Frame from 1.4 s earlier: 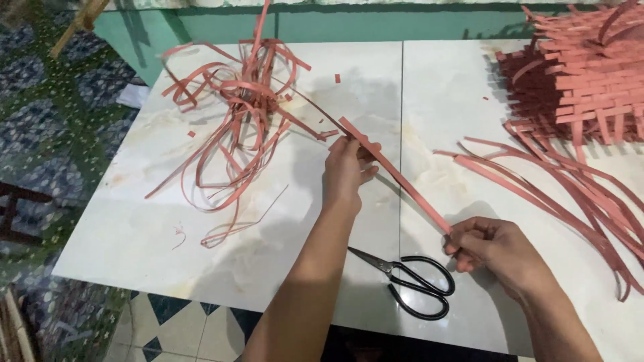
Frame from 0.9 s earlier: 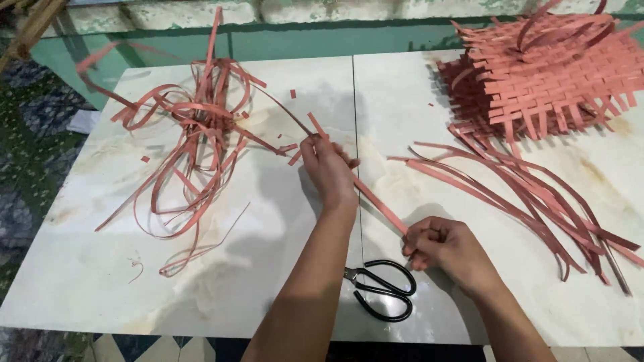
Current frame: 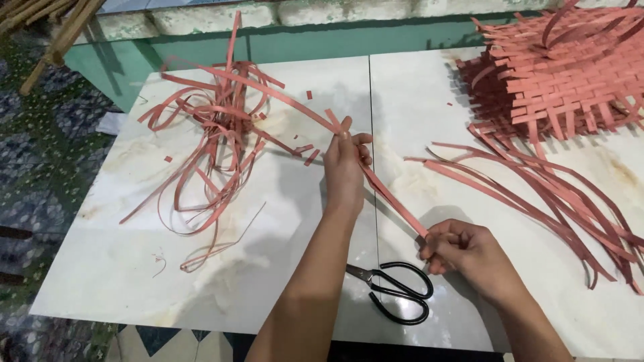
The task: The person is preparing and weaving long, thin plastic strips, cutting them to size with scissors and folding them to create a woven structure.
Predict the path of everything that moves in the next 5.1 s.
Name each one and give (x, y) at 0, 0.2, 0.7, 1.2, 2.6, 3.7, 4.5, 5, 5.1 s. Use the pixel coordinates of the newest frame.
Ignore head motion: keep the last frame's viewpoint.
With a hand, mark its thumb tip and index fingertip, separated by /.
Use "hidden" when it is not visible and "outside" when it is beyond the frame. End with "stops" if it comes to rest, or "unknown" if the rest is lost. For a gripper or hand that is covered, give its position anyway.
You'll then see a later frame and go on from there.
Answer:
pair of salmon-red plastic strips: (364, 169) (363, 154) (356, 141) (351, 141) (372, 171) (367, 160) (383, 160) (394, 161) (394, 160)
left hand: (343, 132)/(348, 118) (351, 128)/(358, 117) (329, 105)/(363, 114) (321, 103)/(352, 115) (377, 175)/(387, 178) (384, 169)/(388, 176) (401, 175)/(405, 190) (416, 175)/(416, 185) (411, 174)/(419, 184)
right hand: (430, 240)/(426, 245) (437, 239)/(430, 243) (439, 245)/(431, 246) (441, 242)/(432, 247) (437, 242)/(431, 247) (439, 245)/(433, 249) (421, 196)/(410, 242) (423, 202)/(420, 229) (427, 205)/(400, 227)

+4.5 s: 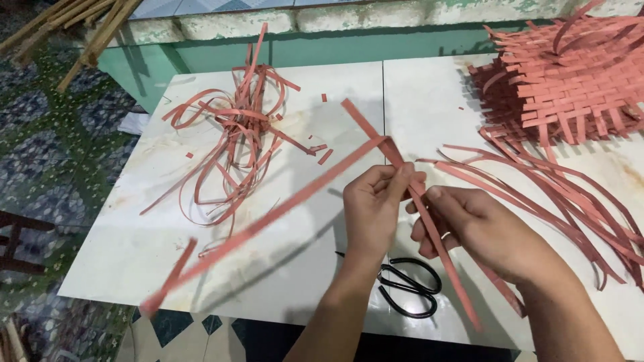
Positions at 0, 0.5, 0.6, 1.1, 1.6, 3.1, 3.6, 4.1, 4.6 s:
pair of salmon-red plastic strips: (392, 154) (402, 154) (403, 154) (398, 144) (394, 140) (395, 148) (396, 149) (396, 149) (395, 133)
left hand: (409, 167)/(413, 182) (423, 165)/(423, 176) (418, 165)/(425, 175) (412, 162)/(407, 181) (406, 154)/(402, 179) (391, 122)/(392, 136) (390, 121)/(391, 135) (391, 123)/(389, 137) (404, 148)/(400, 163)
right hand: (427, 188)/(416, 232) (430, 195)/(426, 220) (433, 198)/(407, 218) (427, 200)/(414, 225) (422, 195)/(405, 221) (426, 233)/(402, 245) (422, 233)/(405, 247) (426, 235)/(406, 242) (416, 223)/(401, 232)

